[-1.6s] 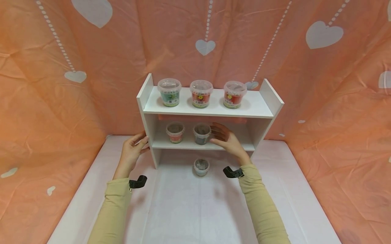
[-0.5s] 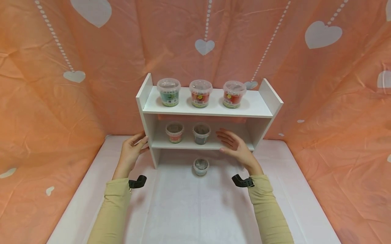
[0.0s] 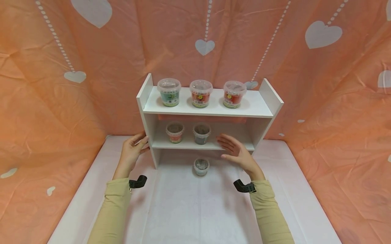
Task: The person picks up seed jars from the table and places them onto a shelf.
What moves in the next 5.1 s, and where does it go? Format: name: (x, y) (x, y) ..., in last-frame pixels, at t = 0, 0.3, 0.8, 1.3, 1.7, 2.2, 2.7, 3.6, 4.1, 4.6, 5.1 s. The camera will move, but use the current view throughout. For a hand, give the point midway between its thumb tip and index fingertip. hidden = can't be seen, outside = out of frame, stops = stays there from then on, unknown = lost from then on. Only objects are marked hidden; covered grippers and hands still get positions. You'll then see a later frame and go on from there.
right hand: (219, 146) (220, 150) (220, 157) (218, 163) (214, 165) (211, 165) (208, 165) (204, 165) stops

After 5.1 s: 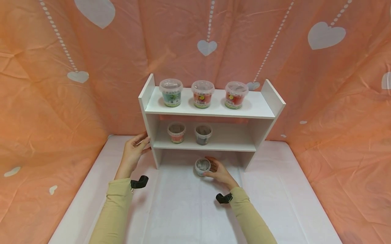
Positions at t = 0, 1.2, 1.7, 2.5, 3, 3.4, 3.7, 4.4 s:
clear plastic seed jar with pale blue label: (203, 167) (214, 170) (219, 169) (225, 170) (228, 167) (230, 164) (232, 157) (231, 146)
right hand: (202, 166) (213, 169) (219, 168) (224, 168) (228, 166) (229, 162) (232, 155) (231, 144)

